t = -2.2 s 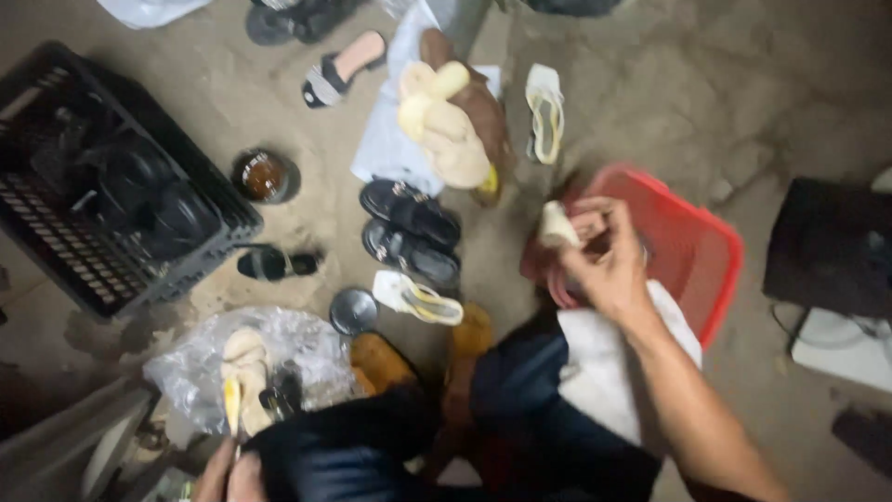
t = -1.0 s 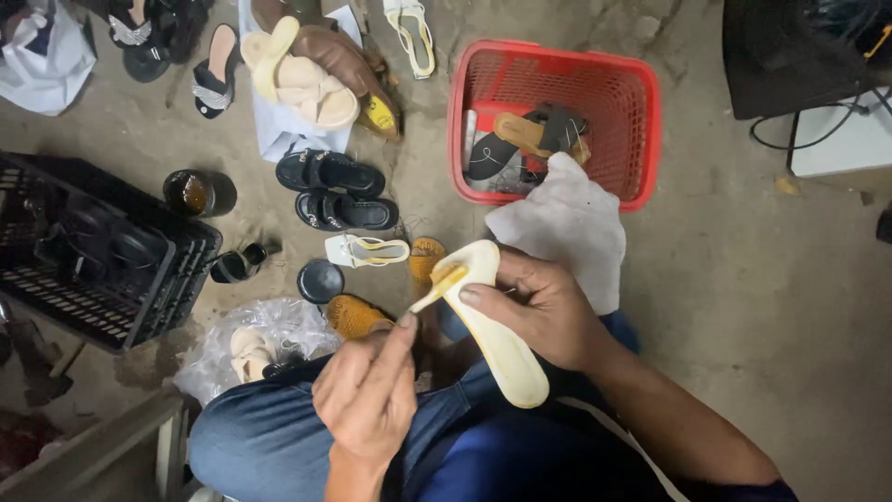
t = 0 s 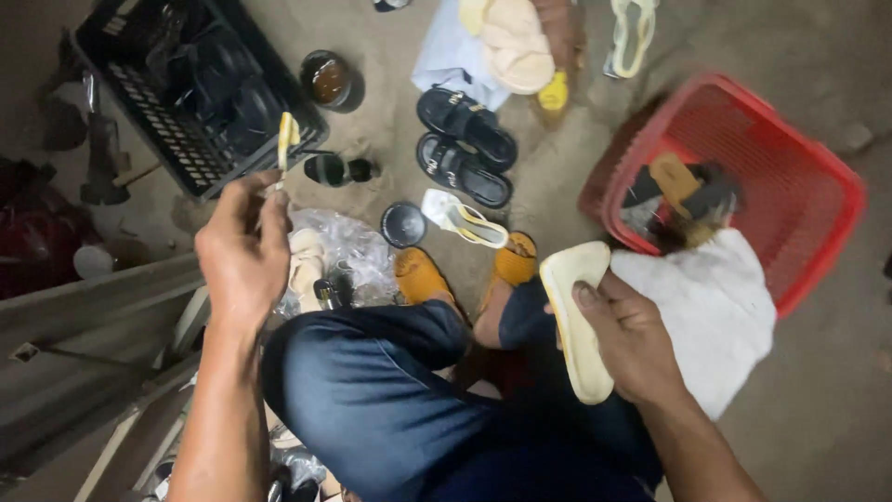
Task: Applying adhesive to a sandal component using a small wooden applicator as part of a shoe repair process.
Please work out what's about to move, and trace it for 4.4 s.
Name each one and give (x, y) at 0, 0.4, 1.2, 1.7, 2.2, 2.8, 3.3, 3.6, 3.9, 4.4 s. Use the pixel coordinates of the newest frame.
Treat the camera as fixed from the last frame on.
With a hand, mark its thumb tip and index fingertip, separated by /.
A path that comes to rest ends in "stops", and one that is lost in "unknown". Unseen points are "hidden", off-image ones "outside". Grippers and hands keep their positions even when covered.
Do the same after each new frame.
cream sandal insole: (577, 321) (523, 272) (505, 252) (478, 247) (486, 245) (473, 237) (413, 186) (450, 216) (541, 300) (641, 416)
glue-coated applicator brush: (284, 156) (319, 110) (328, 93) (339, 90) (328, 91) (327, 83) (235, 140) (352, 246) (469, 292) (562, 318)
left hand: (270, 194)/(270, 175) (311, 130)/(320, 130) (327, 114)/(332, 113) (327, 117)/(339, 130) (325, 114)/(331, 115) (318, 89)/(327, 89) (201, 175)/(241, 219) (325, 289)/(321, 273) (425, 335)/(427, 330) (507, 373)/(518, 358)
right hand: (580, 287)/(560, 274) (523, 248)/(515, 268) (503, 228)/(494, 244) (487, 250)/(492, 261) (484, 245)/(483, 251) (477, 238)/(475, 246) (414, 178)/(434, 187) (452, 213)/(441, 200) (545, 291)/(522, 252) (636, 380)/(628, 394)

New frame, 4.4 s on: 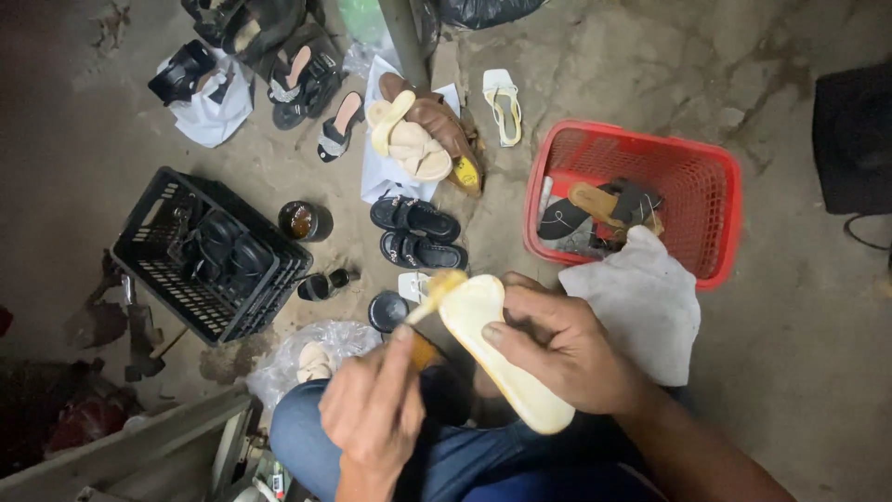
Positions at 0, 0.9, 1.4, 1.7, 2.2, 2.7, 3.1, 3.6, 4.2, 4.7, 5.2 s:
cream sandal insole: (502, 353) (524, 365) (580, 369) (576, 372) (557, 330) (553, 310) (548, 288) (535, 282) (546, 279) (556, 273) (581, 263)
glue-coated applicator brush: (428, 304) (426, 274) (477, 353) (475, 349) (506, 381) (499, 334) (528, 368) (498, 334) (498, 331) (486, 333) (488, 347)
left hand: (407, 355)/(400, 337) (398, 328)/(400, 313) (425, 375)/(438, 359) (426, 373)/(439, 355) (454, 402)/(467, 384) (444, 366)/(463, 345) (471, 392)/(487, 371) (442, 362)/(465, 346) (438, 366)/(462, 344) (434, 365)/(455, 350) (437, 383)/(457, 363)
right hand: (488, 328)/(490, 341) (511, 345)/(548, 359) (559, 360)/(576, 372) (558, 360)/(539, 360) (549, 313)/(523, 284) (549, 293)/(532, 297) (550, 277)/(560, 304) (547, 319)/(530, 299) (549, 308)/(552, 330) (537, 312)/(524, 285) (547, 289)/(547, 261)

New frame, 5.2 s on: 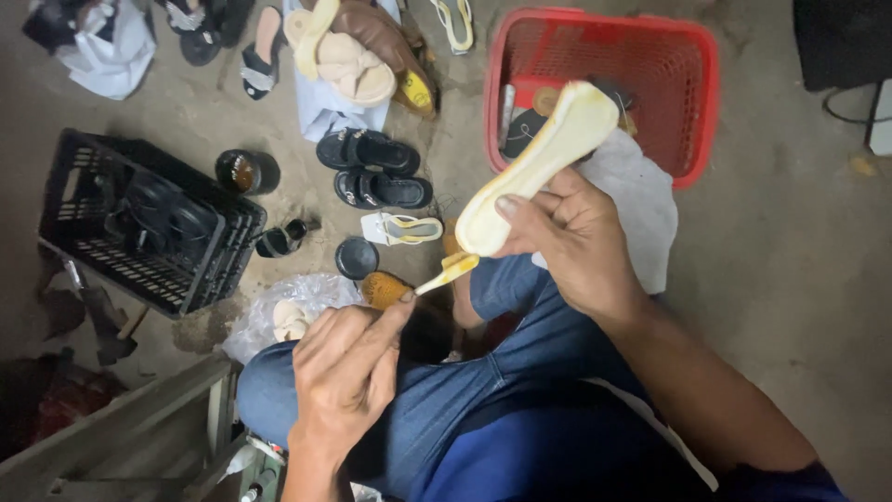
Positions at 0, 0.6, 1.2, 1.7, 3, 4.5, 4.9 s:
cream sandal insole: (539, 170) (533, 161) (517, 191) (488, 223) (429, 279) (482, 264) (482, 261)
glue-coated applicator brush: (440, 279) (445, 270) (427, 266) (413, 262) (361, 242) (437, 254) (425, 260)
left hand: (387, 326)/(408, 302) (394, 321)/(415, 302) (399, 313)/(398, 295) (385, 312)/(387, 294) (403, 305)/(352, 244) (412, 311)/(424, 285) (405, 318)/(413, 295)
right hand: (503, 205)/(502, 173) (504, 194)/(502, 162) (482, 238)/(473, 204) (471, 267)/(456, 248) (468, 301)/(444, 229) (475, 260)/(462, 223) (477, 261)/(463, 222)

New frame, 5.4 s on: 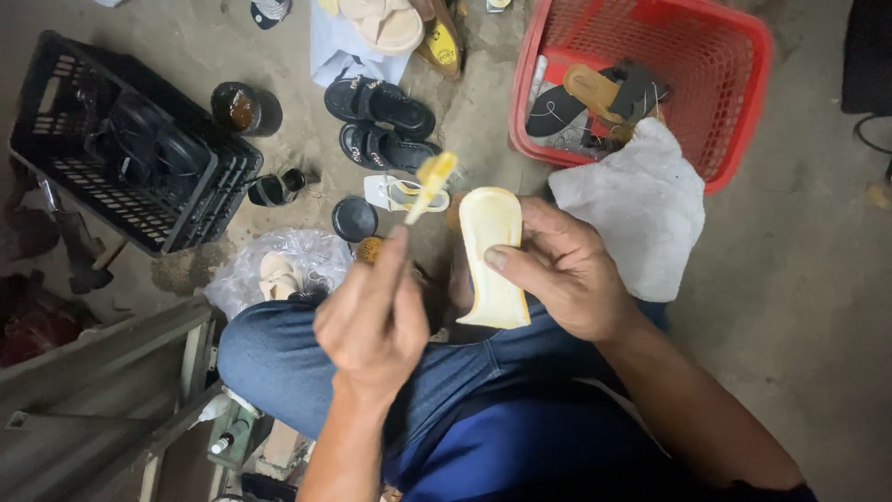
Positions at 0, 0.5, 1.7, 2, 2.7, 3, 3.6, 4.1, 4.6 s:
cream sandal insole: (492, 259) (507, 247) (485, 257) (496, 250) (511, 227) (509, 206) (474, 254) (485, 250) (501, 216)
glue-coated applicator brush: (424, 197) (437, 241) (440, 230) (434, 216) (445, 258) (435, 259) (421, 298) (441, 305) (439, 325)
left hand: (401, 259)/(399, 238) (379, 283)/(397, 267) (421, 290)/(428, 264) (397, 275)/(410, 247) (388, 300)/(409, 280) (401, 311)/(398, 284) (375, 329)/(398, 310) (400, 335)/(421, 319) (401, 355)/(418, 339)
right hand: (490, 255)/(475, 208) (502, 240)/(490, 211) (479, 247)/(465, 212) (492, 251)/(483, 216) (504, 223)/(496, 189) (510, 209)/(508, 162) (480, 262)/(463, 245) (478, 244)/(468, 233) (500, 207)/(491, 197)

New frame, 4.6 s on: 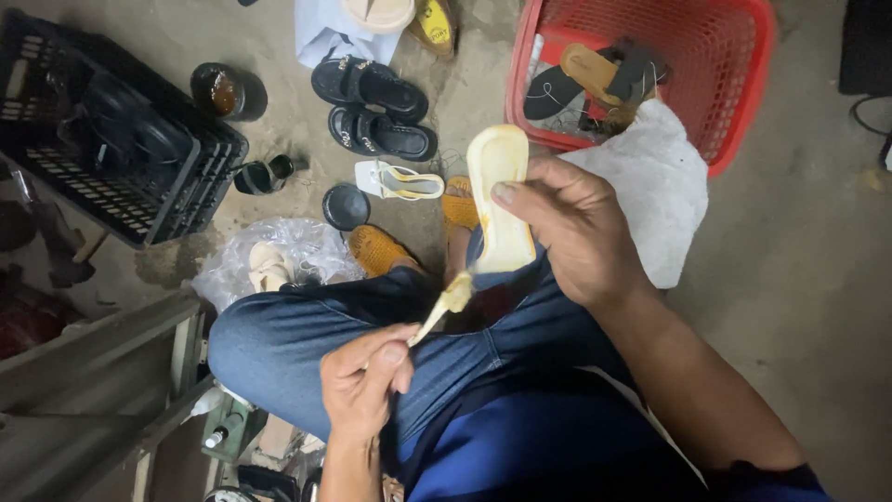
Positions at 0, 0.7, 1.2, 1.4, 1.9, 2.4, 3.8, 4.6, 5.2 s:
cream sandal insole: (500, 199) (475, 207) (480, 237) (482, 250) (458, 223) (426, 207) (361, 174) (362, 174) (368, 182)
glue-coated applicator brush: (436, 314) (447, 260) (440, 238) (401, 213) (244, 210) (194, 142) (231, 102) (241, 109) (245, 103)
open jar of brown glue: (229, 92) (229, 92) (229, 92) (229, 92) (229, 92) (229, 92) (229, 92) (229, 92) (250, 103)
left hand: (398, 345)/(415, 329) (428, 310)/(421, 289) (409, 281)/(419, 262) (378, 269)/(385, 246) (232, 261)/(233, 245) (192, 168)/(193, 163) (234, 117)/(245, 120) (233, 111)/(239, 106) (242, 118)/(249, 109)
right hand: (500, 190)/(489, 179) (477, 238)/(465, 191) (482, 260)/(464, 220) (486, 264)/(466, 225) (467, 242)/(455, 214) (434, 216)/(430, 199) (358, 176)/(368, 170) (362, 178)/(357, 169) (369, 185)/(364, 177)

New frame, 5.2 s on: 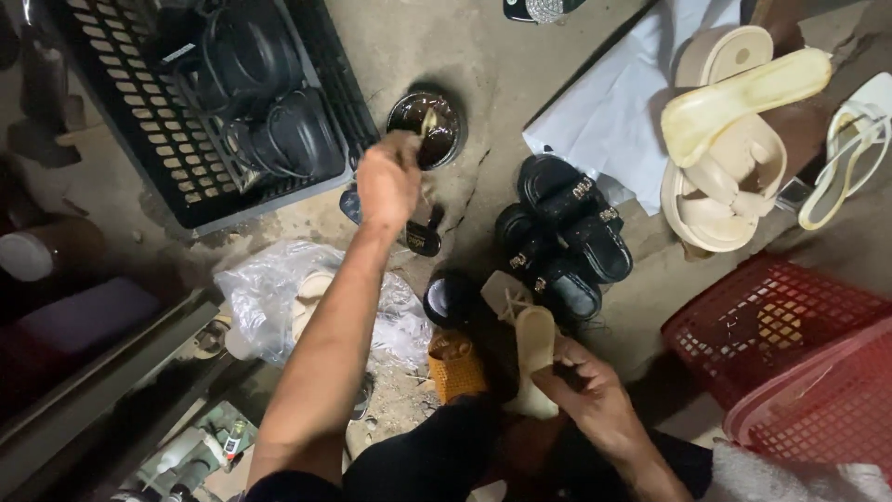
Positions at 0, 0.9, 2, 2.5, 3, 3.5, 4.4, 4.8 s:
cream sandal insole: (534, 363) (535, 395) (545, 394) (576, 369) (570, 346) (575, 351) (570, 370) outside
glue-coated applicator brush: (424, 132) (413, 164) (167, 486) (399, 194) (427, 165) (402, 173) (349, 238) outside
open jar of brown glue: (425, 130) (416, 137) (416, 153) stops
left hand: (409, 148)/(422, 140) (394, 178)/(403, 171) outside (364, 245)/(381, 242) (414, 186)/(421, 169) (383, 186)/(395, 179) (325, 262)/(329, 276) outside
right hand: (536, 372)/(529, 346) (539, 406)/(532, 389) (545, 408)/(566, 428) (573, 383)/(577, 383) (568, 360)/(566, 350) (573, 366)/(571, 350) (567, 386)/(586, 399) outside

